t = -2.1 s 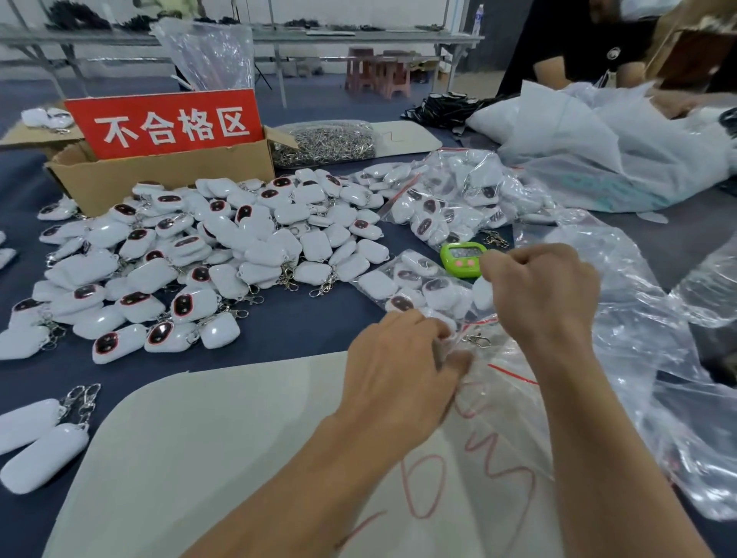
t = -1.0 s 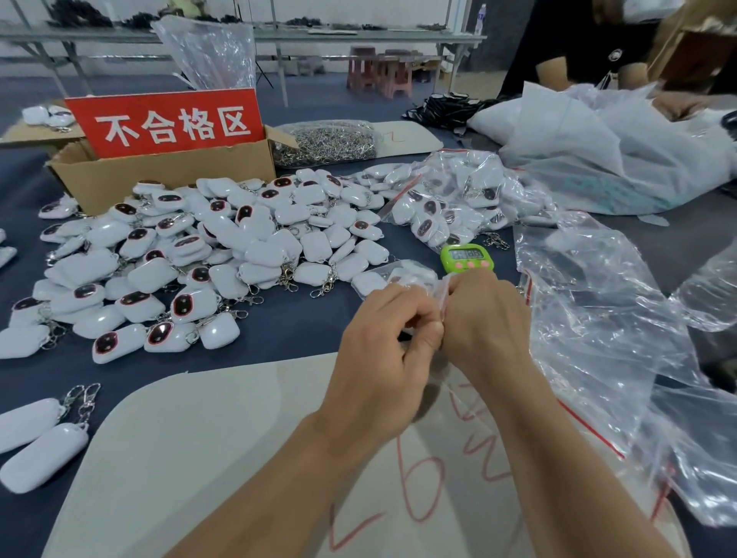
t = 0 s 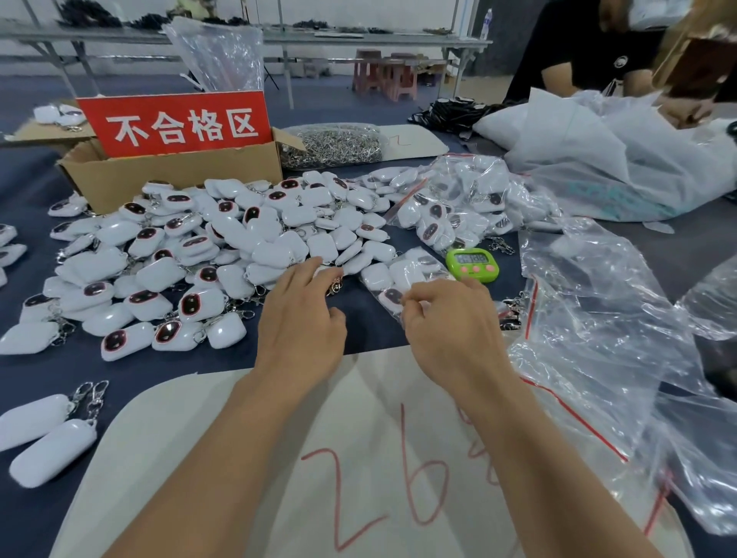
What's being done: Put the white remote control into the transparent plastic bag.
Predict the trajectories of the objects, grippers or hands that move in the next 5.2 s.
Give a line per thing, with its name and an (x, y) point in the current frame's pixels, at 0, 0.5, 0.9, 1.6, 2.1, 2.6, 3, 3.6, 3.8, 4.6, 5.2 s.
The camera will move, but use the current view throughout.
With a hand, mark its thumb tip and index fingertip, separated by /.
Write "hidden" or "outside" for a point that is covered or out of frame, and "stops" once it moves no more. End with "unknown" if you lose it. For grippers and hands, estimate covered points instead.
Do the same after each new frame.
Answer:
transparent zip bag with red seal: (405, 283) (400, 285) (400, 281) (400, 283) (431, 287) (431, 287) (393, 278) (412, 285) stops
white keychain remote control: (321, 272) (321, 272) (321, 272) (326, 294) (353, 306) (359, 295) (350, 309) (354, 311) (351, 309) (357, 312) (352, 297)
left hand: (326, 309)/(335, 270) (333, 312)/(329, 269) (336, 311)/(331, 270) (324, 299)/(327, 279) (359, 270)/(358, 295) (352, 279)/(359, 286) (335, 295)/(340, 315) (338, 299)/(336, 322) (351, 303)/(355, 307) (367, 324)/(375, 316) (356, 306)/(363, 278)
right hand: (418, 300)/(401, 311) (414, 295)/(411, 273) (394, 292)/(404, 260) (404, 289)/(417, 261) (356, 323)/(349, 278) (394, 289)/(393, 268) (389, 299)/(393, 264) (441, 285)/(438, 245) (449, 294)/(431, 277) (457, 292)/(434, 283) (499, 301)/(476, 290)

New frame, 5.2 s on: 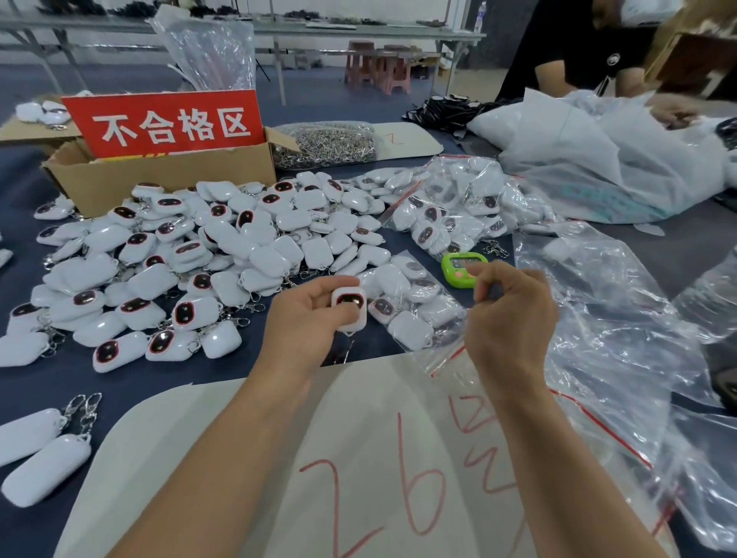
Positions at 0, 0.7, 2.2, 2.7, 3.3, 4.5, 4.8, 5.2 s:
transparent zip bag with red seal: (415, 305) (415, 305) (415, 305) (415, 305) (415, 305) (405, 305) (402, 305) (396, 304)
white keychain remote control: (349, 308) (330, 306) (339, 332) (341, 326) (334, 324) (309, 317) (312, 318) (318, 321)
left hand: (353, 313)/(360, 286) (339, 291)/(339, 281) (334, 327)/(339, 308) (334, 319)/(334, 284) (341, 326)/(355, 302) (326, 306)/(337, 298) (329, 308)/(337, 299) (334, 314)/(344, 304)
right hand: (495, 309)/(472, 298) (348, 360)/(337, 371) (347, 321)/(336, 332) (336, 337)/(336, 330) (323, 337)/(327, 340) (446, 337)/(418, 348) (447, 323)/(414, 311) (426, 307)/(415, 268)

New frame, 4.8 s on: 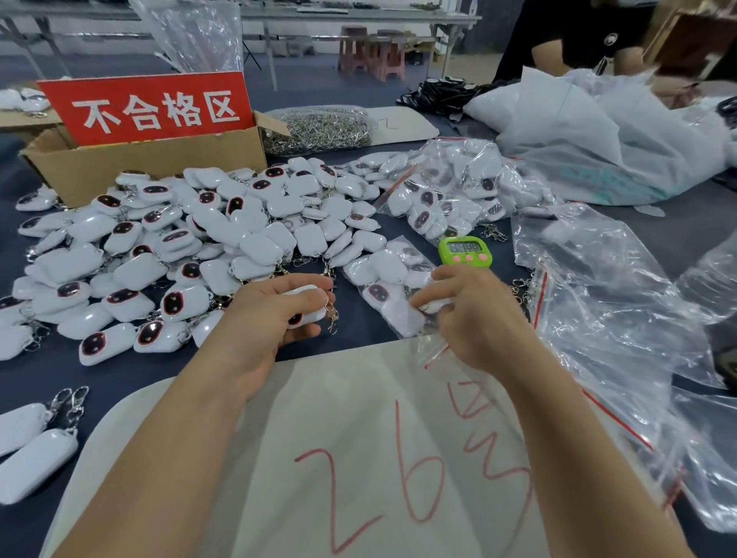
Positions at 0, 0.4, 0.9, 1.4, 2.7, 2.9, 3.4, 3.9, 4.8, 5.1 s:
transparent zip bag with red seal: (398, 290) (392, 289) (387, 284) (387, 286) (419, 279) (419, 279) (419, 279) (410, 292) (402, 282) (406, 285)
white keychain remote control: (305, 306) (312, 309) (312, 309) (314, 310) (349, 294) (348, 299) (356, 295) (454, 272) (439, 315) (447, 307)
left hand: (322, 295)/(331, 286) (329, 302)/(339, 290) (331, 302)/(341, 290) (333, 304)/(343, 291) (340, 284)/(347, 274) (343, 290)/(348, 282) (351, 273)/(346, 298) (453, 346)/(424, 344) (406, 319)/(414, 322) (436, 329)/(442, 330)
right hand: (445, 309)/(411, 297) (423, 292)/(411, 253) (424, 290)/(399, 278) (409, 283)/(416, 244) (351, 299)/(342, 310) (361, 297)/(355, 320) (353, 305)/(348, 271) (464, 258)/(468, 260) (446, 306)/(437, 301) (463, 301)/(461, 319)

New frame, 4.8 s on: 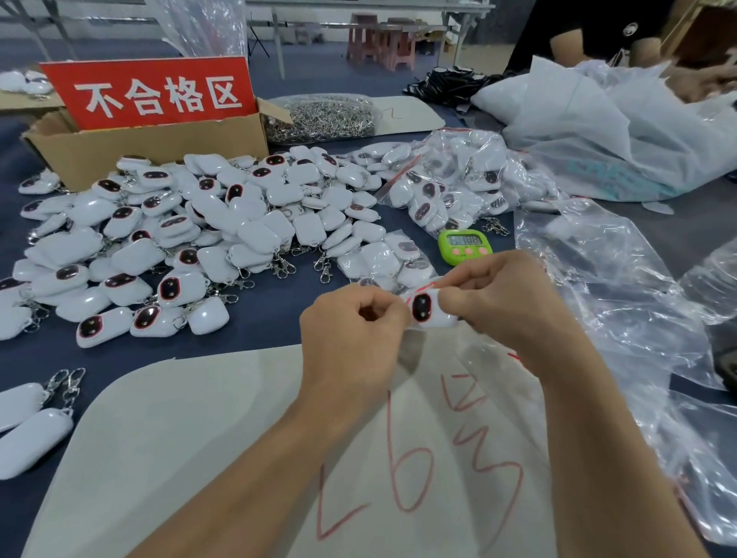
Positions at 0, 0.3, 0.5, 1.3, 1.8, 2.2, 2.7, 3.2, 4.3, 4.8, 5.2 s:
transparent zip bag with red seal: (397, 274) (401, 277) (404, 277) (392, 276) (381, 266) (380, 275) (398, 269) stops
white keychain remote control: (337, 236) (337, 236) (337, 236) (337, 236) (337, 236) (337, 236) (331, 210) (349, 253) (358, 279) (353, 284) (351, 285)
left hand: (400, 311)/(408, 314) (429, 322)/(436, 323) (417, 307)/(417, 322) (372, 322)/(388, 287) (372, 321)/(390, 306) (371, 318)/(370, 281) (308, 300)/(311, 282) (321, 245)/(328, 233) (351, 261)/(372, 247) (354, 283)/(367, 262) (348, 267)/(363, 267)
right hand: (441, 299)/(432, 294) (459, 295)/(457, 312) (476, 294)/(471, 296) (407, 298)/(421, 286) (397, 289)/(390, 263) (400, 277)/(397, 241) (332, 254)/(328, 231) (349, 265)/(347, 262) (367, 285)/(343, 279) (359, 284)/(342, 283) (359, 286)/(338, 286)

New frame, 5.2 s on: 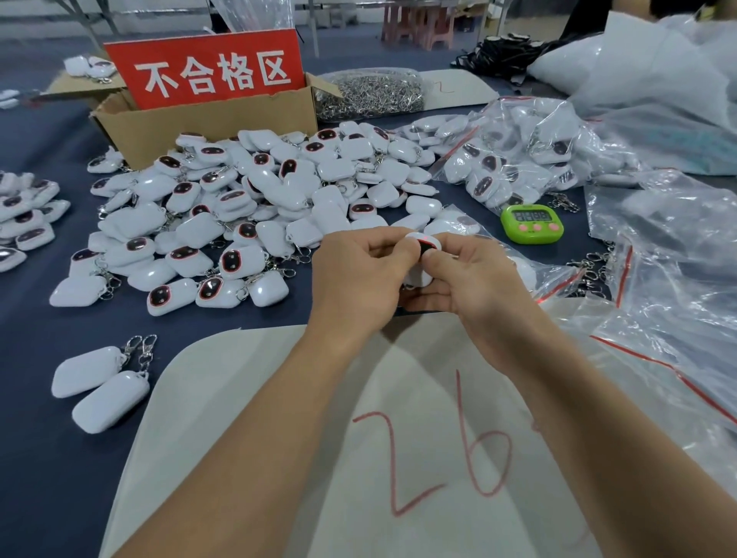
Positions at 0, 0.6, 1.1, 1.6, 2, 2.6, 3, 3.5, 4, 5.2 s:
transparent zip bag with red seal: (478, 239) (478, 239) (478, 239) (478, 239) (478, 239) (485, 253) (477, 247) (474, 247) (464, 231) (432, 260)
white keychain remote control: (419, 258) (425, 254) (434, 235) (432, 231) (499, 217) (513, 282) (478, 261) hidden hidden hidden
left hand: (414, 239)/(434, 238) (413, 235)/(417, 252) (408, 236)/(411, 211) (418, 233)/(419, 218) (470, 269)/(466, 274) (475, 276)/(479, 292) (459, 243)/(457, 260) (439, 230)/(434, 230) (413, 227)/(413, 206) (400, 219)/(408, 214)
right hand: (422, 261)/(400, 261) (421, 278)/(412, 259) (453, 234)/(448, 226) (458, 242)/(436, 195) (510, 206)/(516, 225) (513, 272)/(521, 277) (493, 246)/(476, 249) (494, 249)/(490, 230) (509, 201)/(521, 198) (473, 210)/(460, 221)

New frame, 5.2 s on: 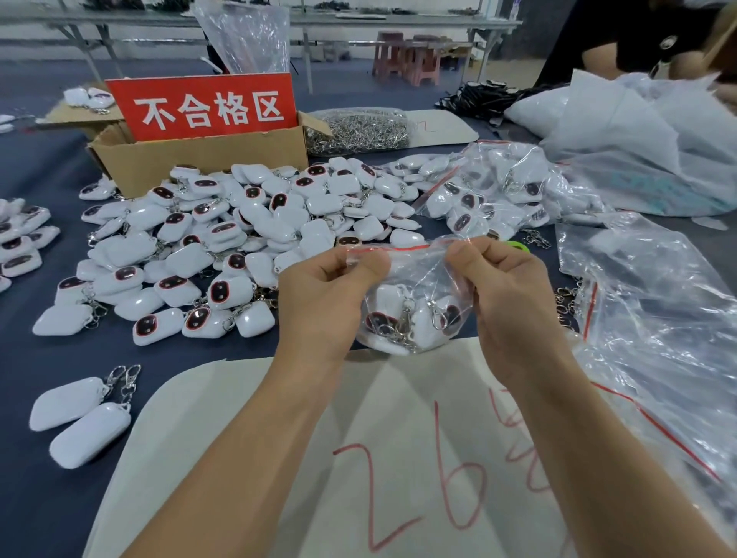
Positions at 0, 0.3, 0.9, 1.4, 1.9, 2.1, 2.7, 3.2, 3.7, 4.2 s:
left hand: (383, 257)/(389, 254) (377, 252)/(388, 259) (409, 268)/(407, 265) (416, 273)/(412, 268) (404, 258)/(400, 260) (407, 265)/(403, 256) (416, 263)/(408, 260) (412, 266)/(409, 252) (409, 271)/(405, 255) (419, 276)/(411, 269)
right hand: (450, 250)/(438, 259) (434, 257)/(433, 263) (423, 263)/(424, 273) (423, 266)/(422, 273) (437, 266)/(426, 264) (433, 268)/(423, 265) (431, 263)/(424, 265) (422, 269)/(420, 266) (428, 261)/(423, 266) (427, 267)/(421, 267)

